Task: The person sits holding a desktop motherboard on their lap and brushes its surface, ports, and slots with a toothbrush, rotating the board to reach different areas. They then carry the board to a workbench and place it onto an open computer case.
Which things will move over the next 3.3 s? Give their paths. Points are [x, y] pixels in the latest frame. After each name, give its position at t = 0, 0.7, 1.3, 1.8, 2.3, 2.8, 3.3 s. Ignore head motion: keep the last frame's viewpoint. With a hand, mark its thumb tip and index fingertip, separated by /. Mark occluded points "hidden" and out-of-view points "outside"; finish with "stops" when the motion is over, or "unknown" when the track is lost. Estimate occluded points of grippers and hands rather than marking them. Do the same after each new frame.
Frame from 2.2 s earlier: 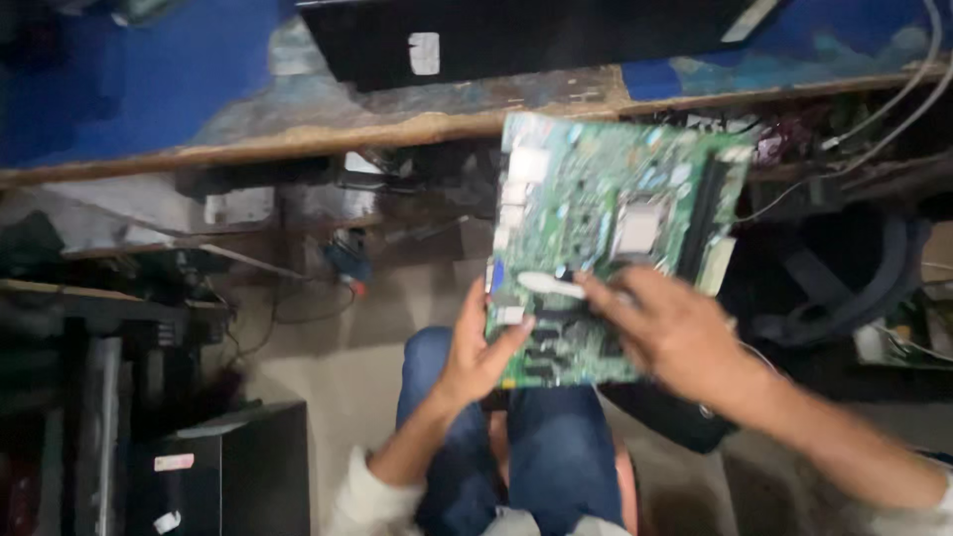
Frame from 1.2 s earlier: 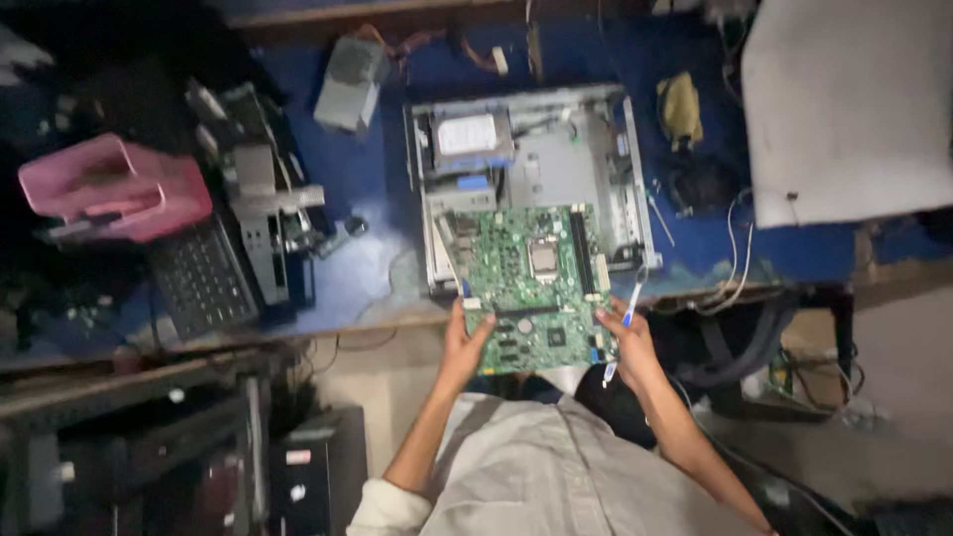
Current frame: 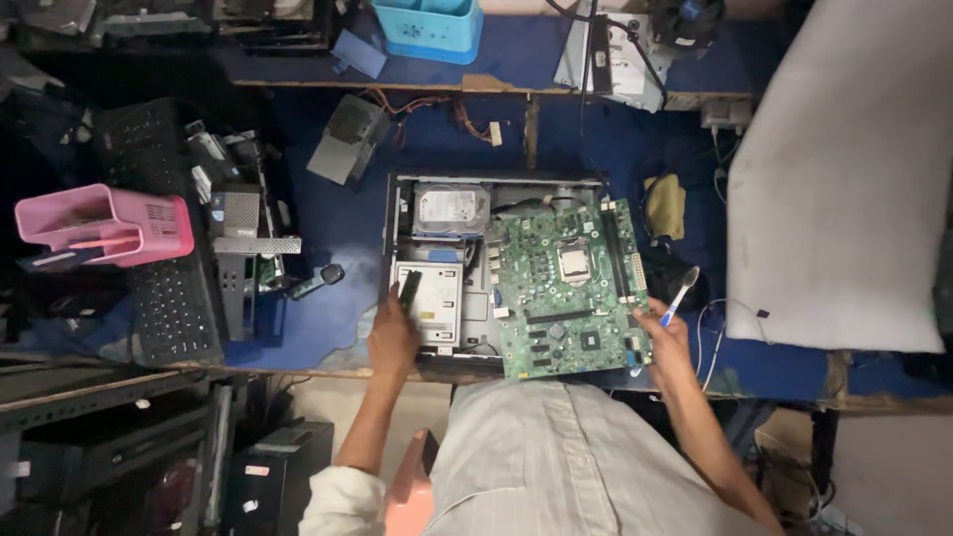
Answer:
green desktop motherboard: [567, 290] [530, 291] [573, 294] [584, 281] [590, 287] stops
white and blue toothbrush: [667, 317] [620, 315] [656, 330] [655, 307] [601, 278] [585, 300] [585, 300]
green RAM stick: [408, 292] [518, 58] stops
left hand: [411, 311]/[396, 267] [530, 63]/[543, 28] [542, 185]/[527, 148] [555, 268]/[541, 235] [565, 284]/[545, 242] [566, 277]/[544, 242] [575, 275]/[555, 235]
right hand: [626, 293]/[620, 276] [583, 289]/[584, 274] [627, 296]/[623, 280] [629, 276]/[626, 270] [586, 262]/[589, 245] [577, 273]/[594, 243] [630, 248]/[668, 224]

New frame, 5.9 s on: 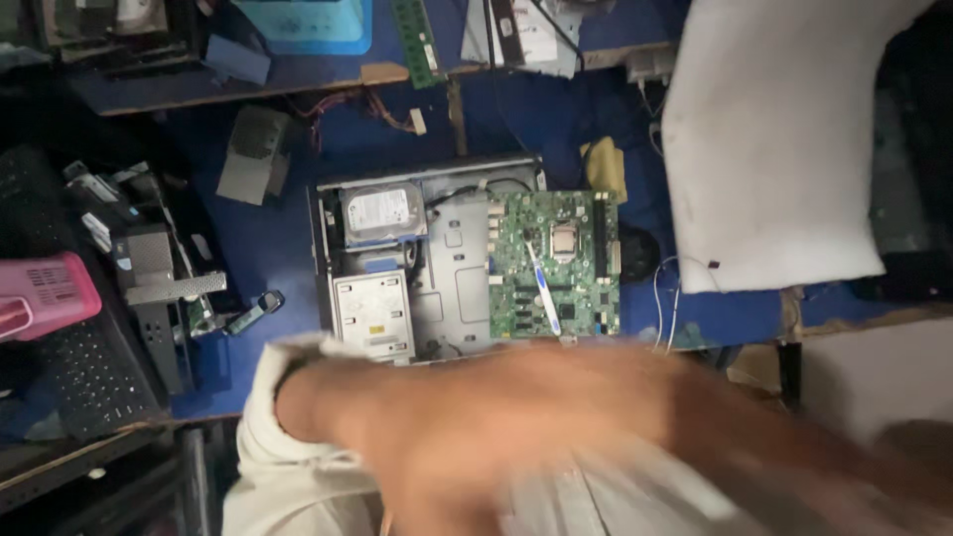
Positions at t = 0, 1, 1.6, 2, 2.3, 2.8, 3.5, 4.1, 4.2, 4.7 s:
green desktop motherboard: [554, 265] [545, 269] [469, 245] [440, 243] [465, 263] [485, 239] [486, 257] [485, 269] stops
white and blue toothbrush: [542, 283] [613, 241] [569, 225] [589, 200] [527, 210] [529, 230] [507, 262] [540, 243] [550, 237] [500, 271]
left hand: outside/[691, 473] [513, 259]/[525, 251] [408, 256]/[426, 237] [404, 254]/[402, 232] [432, 281]/[433, 259] [458, 266]/[460, 261] [451, 281]/[455, 271] [443, 294]/[445, 270] stops
right hand: [803, 397]/[791, 365] [600, 236]/[613, 225] [533, 239]/[533, 207] [571, 213]/[578, 189] [548, 232]/[541, 211] [555, 245]/[547, 221] [530, 262]/[515, 246] [556, 250]/[536, 235] [553, 255]/[536, 238] [524, 277]/[507, 260]

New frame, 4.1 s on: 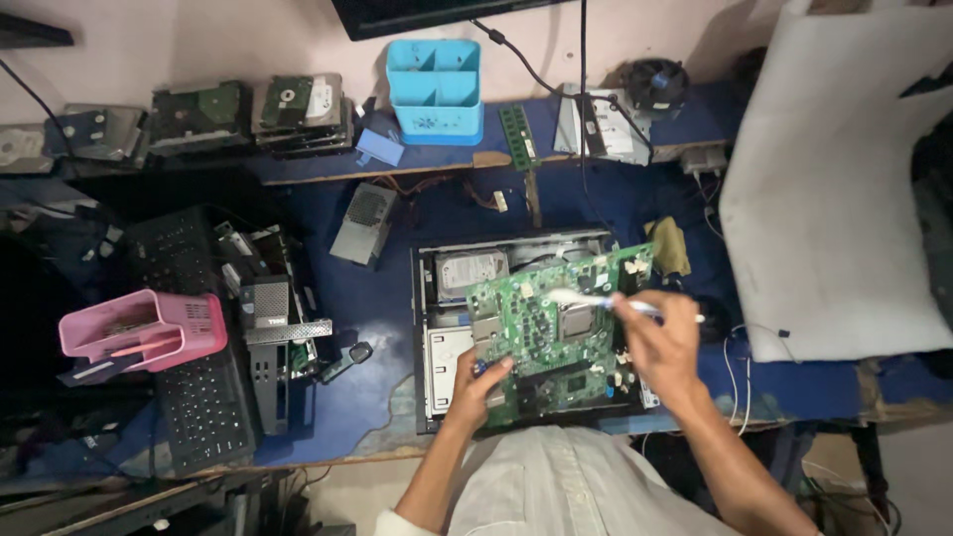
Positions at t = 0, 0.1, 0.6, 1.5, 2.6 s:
green desktop motherboard: [558, 331] [557, 335] [553, 332] [553, 292] [582, 305]
white and blue toothbrush: [615, 304] [624, 299] [574, 332] [547, 319] [551, 288]
left hand: [511, 358]/[511, 336] [511, 364]/[509, 339] [508, 361]/[507, 337] [484, 305]/[503, 297] [514, 308]/[536, 312]
right hand: [627, 315]/[612, 297] [623, 319]/[610, 301] [594, 340]/[582, 321] [552, 344]/[550, 315] [551, 319]/[549, 288]

